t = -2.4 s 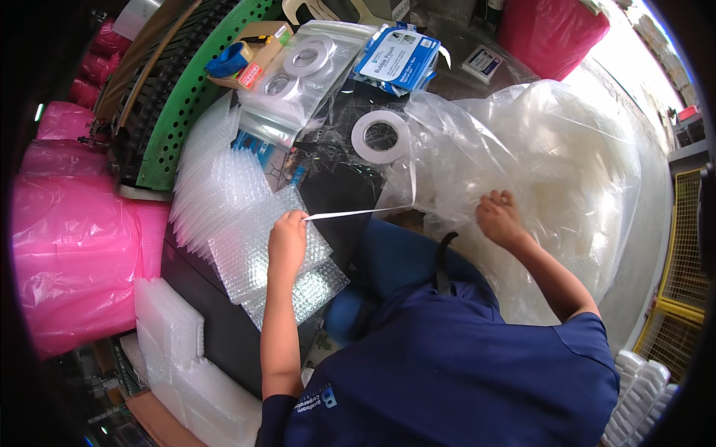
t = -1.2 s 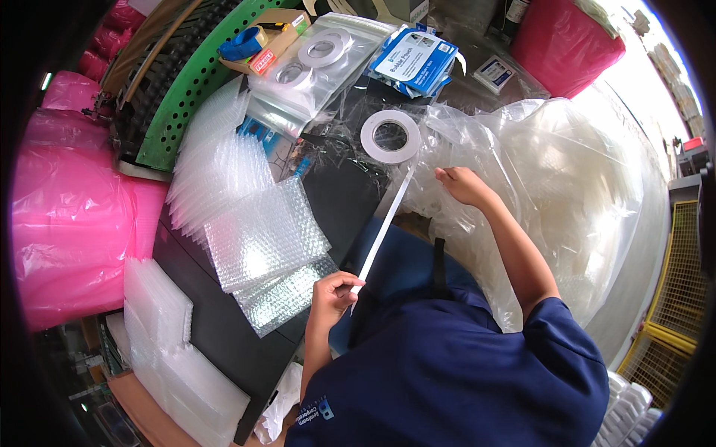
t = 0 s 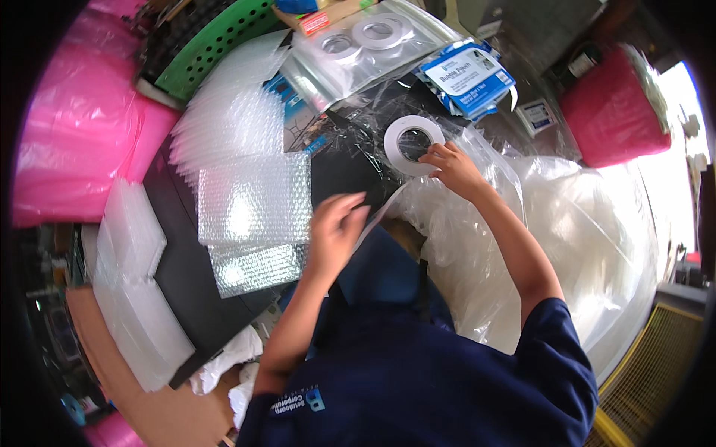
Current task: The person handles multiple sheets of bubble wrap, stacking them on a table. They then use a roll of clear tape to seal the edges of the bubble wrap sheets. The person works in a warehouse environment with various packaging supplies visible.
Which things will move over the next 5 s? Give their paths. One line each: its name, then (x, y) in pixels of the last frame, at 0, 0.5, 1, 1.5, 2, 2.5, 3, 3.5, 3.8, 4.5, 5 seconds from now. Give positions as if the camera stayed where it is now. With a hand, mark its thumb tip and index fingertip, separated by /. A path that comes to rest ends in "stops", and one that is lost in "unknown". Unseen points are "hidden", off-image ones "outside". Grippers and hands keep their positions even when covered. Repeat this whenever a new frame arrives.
white tape roll: (414, 145) (413, 138) (435, 108) stops
strip of white tape: (378, 216) (346, 256) (380, 166) (433, 225) (364, 237) (347, 253) (352, 231) (302, 214) (275, 234) (310, 200) (317, 209)
left hand: (358, 212)/(354, 199) (407, 177)/(405, 177) (383, 165)/(376, 162) (423, 231)/(413, 221) (356, 239)/(350, 238) (322, 219)/(325, 204) (307, 258)/(306, 235) (301, 226)/(317, 222) (279, 220)/(290, 198) (291, 192)/(303, 172) (290, 189)/(307, 177)
right hand: (433, 175)/(422, 162) (419, 172)/(415, 155) (429, 147)/(428, 132) (458, 218)/(458, 219) (536, 201)/(532, 197) (372, 302)/(347, 282) (398, 164)/(387, 188) (302, 221)/(301, 217) (276, 247)/(280, 238) (301, 205)/(308, 178) (312, 205)/(313, 183)

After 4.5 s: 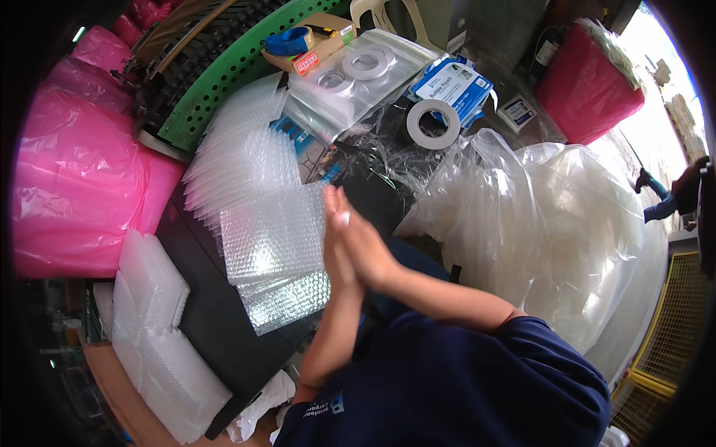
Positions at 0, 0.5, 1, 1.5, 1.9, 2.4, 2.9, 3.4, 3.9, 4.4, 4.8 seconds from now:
white tape roll: (433, 124) (433, 124) (433, 124) (433, 124) (433, 124) (433, 124) (433, 124) (426, 123) (438, 121) (432, 191) (379, 208)
strip of white tape: (343, 218) (353, 224) (365, 231) (377, 239) (392, 235) (383, 227) hidden hidden hidden hidden hidden
bubble wrap pouch: (285, 299) (285, 299) (285, 299) (285, 299) (285, 299) (285, 299) (285, 299) (285, 299) (285, 299) (285, 299) (291, 270)
bubble wrap pouch: (275, 232) (275, 232) (275, 232) (275, 232) (275, 232) (275, 232) (275, 232) (274, 235) (269, 208) (255, 202) (253, 196)
left hand: (327, 212)/(330, 196) (327, 208)/(335, 200) (388, 232)/(371, 193) (340, 215)/(345, 189) (386, 245)/(383, 228) (371, 250)/(374, 238) (305, 298)/(305, 289) (310, 268)/(290, 247) (295, 236)/(286, 216) (272, 219)/(269, 209) (329, 268)/(315, 256)
right hand: (339, 221)/(338, 200) (349, 220)/(343, 203) (379, 205)/(381, 192) (380, 216)/(365, 223) (389, 208)/(372, 226) (386, 216)/(376, 225) (462, 185)/(470, 181) (431, 148)/(435, 132) (439, 142)/(427, 119) (438, 188)/(436, 166) (390, 206)/(382, 182)

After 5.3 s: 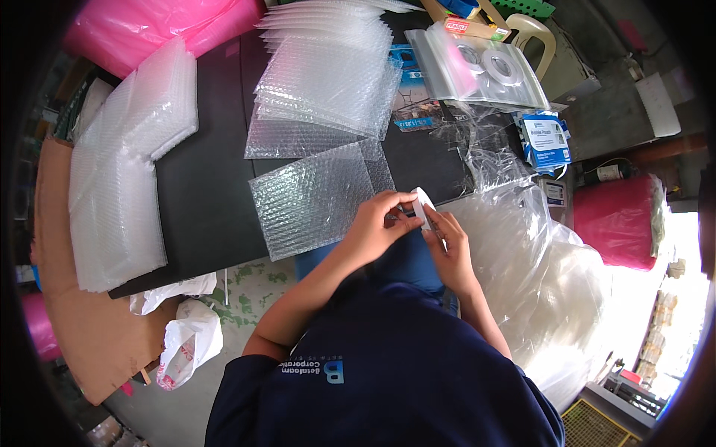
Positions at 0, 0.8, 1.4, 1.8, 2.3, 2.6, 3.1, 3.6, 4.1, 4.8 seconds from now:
white tape roll: (425, 212) (425, 241) hidden hidden hidden hidden hidden hidden hidden (426, 167)
bubble wrap pouch: (321, 199) (321, 199) (321, 199) (321, 199) (321, 199) (336, 210) (339, 222) (325, 218) stops
left hand: (416, 221)/(414, 197) (366, 167)/(359, 159) (368, 157)/(364, 143) (369, 159)/(364, 145) (369, 158)/(363, 142) (373, 164)/(373, 159) (397, 229)/(376, 166) (388, 183)/(374, 153) (390, 189)/(371, 150) (381, 175)/(366, 166)
right hand: (428, 232)/(427, 206) (403, 244)/(403, 223) (411, 262)/(404, 231) (407, 250)/(403, 236) (400, 252)/(398, 252) (399, 245)/(397, 244) (417, 244)/(411, 223) (426, 244)/(413, 219) (419, 237)/(408, 218) (400, 181)/(395, 176)

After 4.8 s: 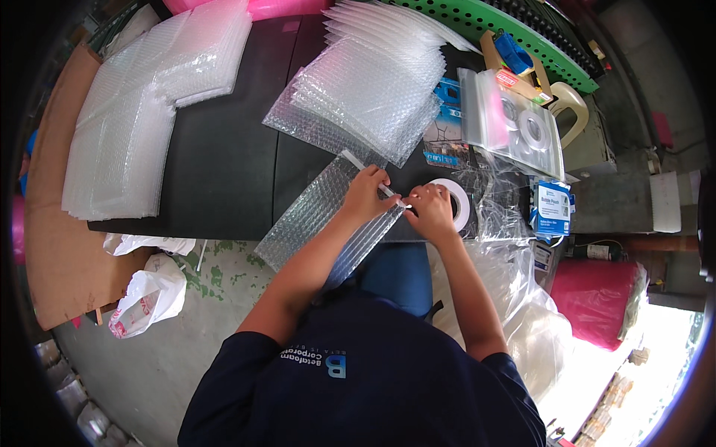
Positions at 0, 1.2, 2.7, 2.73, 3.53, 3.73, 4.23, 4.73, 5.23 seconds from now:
white tape roll: (446, 206) (442, 209) (481, 259) (477, 258) hidden hidden hidden hidden hidden
bubble wrap pouch: (331, 219) (260, 178) (246, 184) stops
bubble wrap pouch: (322, 130) (322, 130) (370, 205) (370, 211) (370, 209) (370, 209) (370, 209) (370, 209) (365, 207)
left hand: (395, 197)/(384, 185) (293, 194)/(283, 160) (405, 162)/(403, 151) (407, 166)/(404, 152) (424, 174)/(422, 172) (425, 173)/(423, 171) (425, 173)/(423, 171) (422, 173)/(414, 162) (429, 233)/(423, 191)
right hand: (410, 208)/(407, 202) (446, 201)/(440, 176) (486, 262)/(495, 255) (482, 261)/(490, 255) (435, 281)/(436, 261) (434, 278)/(434, 259) (432, 273)/(429, 258) (435, 270)/(431, 257) (435, 267)/(432, 251)

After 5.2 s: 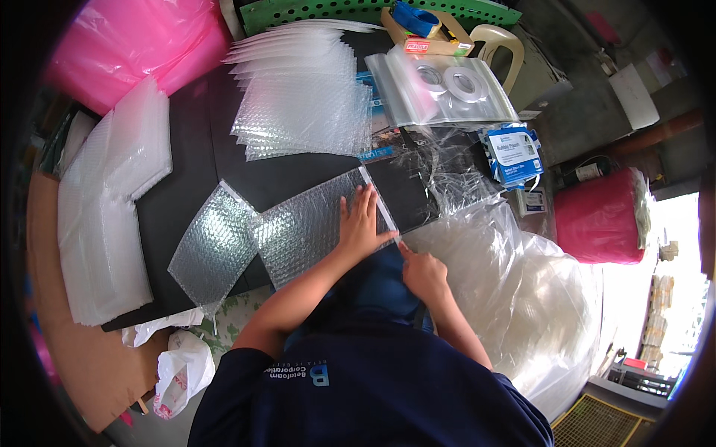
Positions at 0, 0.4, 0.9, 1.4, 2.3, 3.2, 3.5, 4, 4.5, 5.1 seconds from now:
white tape roll: hidden (437, 207) (438, 216) (437, 218) (436, 217) (439, 218) (440, 217) (428, 218) (425, 261) hidden
bubble wrap pouch: (324, 227) (316, 213) (315, 214) (320, 212) (218, 239) stops
bubble wrap pouch: hidden hidden hidden hidden (300, 133) (308, 224) (313, 227) stops
left hand: (393, 229)/(372, 191) (386, 198)/(380, 195) (384, 201)/(378, 195) (366, 238)/(366, 192) (292, 170)/(289, 156) (375, 213)/(366, 224) (397, 191)/(394, 196) (370, 184)/(369, 191) (356, 181)/(351, 182) (356, 182)/(351, 182)
right hand: (410, 260)/(403, 244) (418, 184)/(413, 176) (390, 208)/(392, 207) (407, 195)/(400, 187) (397, 198)/(386, 189) (398, 198)/(389, 189) (393, 200)/(389, 189) (436, 202)/(424, 179) (421, 259)/(413, 231) (399, 286)/(397, 254)

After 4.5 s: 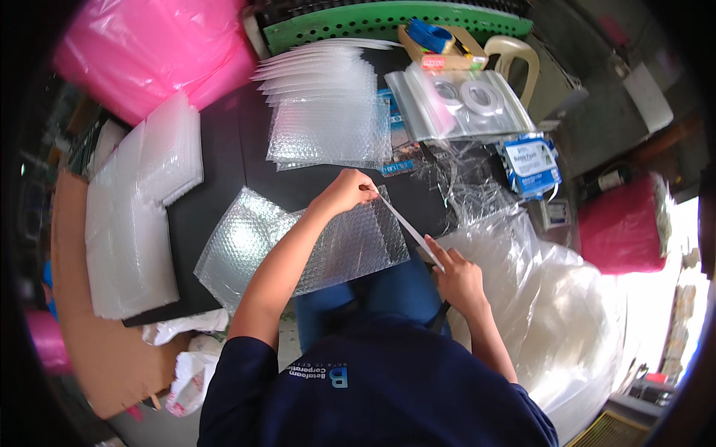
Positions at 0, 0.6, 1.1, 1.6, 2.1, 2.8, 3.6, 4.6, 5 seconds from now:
white tape roll: (441, 268) hidden hidden hidden hidden (444, 214) (442, 212) (438, 215) (438, 228)
bubble wrap pouch: (349, 241) (349, 241) (349, 241) (349, 241) (339, 238) (326, 230) (326, 232) (267, 220) (267, 220)
bubble wrap pouch: (330, 133) (330, 133) (330, 133) (330, 133) (330, 133) (330, 133) (330, 133) (347, 147) (339, 229)
left hand: (375, 193)/(371, 195) (376, 194)/(371, 195) (376, 188)/(372, 187) (376, 187)/(372, 186) (377, 188)/(371, 184) (390, 203)/(381, 199) (339, 279)/(357, 227) (348, 188)/(355, 165) (380, 236)/(374, 238)
right hand: (437, 267)/(428, 239) (417, 292)/(414, 262) (403, 279)/(403, 267) (402, 284)/(400, 279) (399, 283)/(396, 276) (422, 195)/(419, 188) (414, 193)/(403, 183) (437, 205)/(435, 184) (455, 230)/(443, 211)

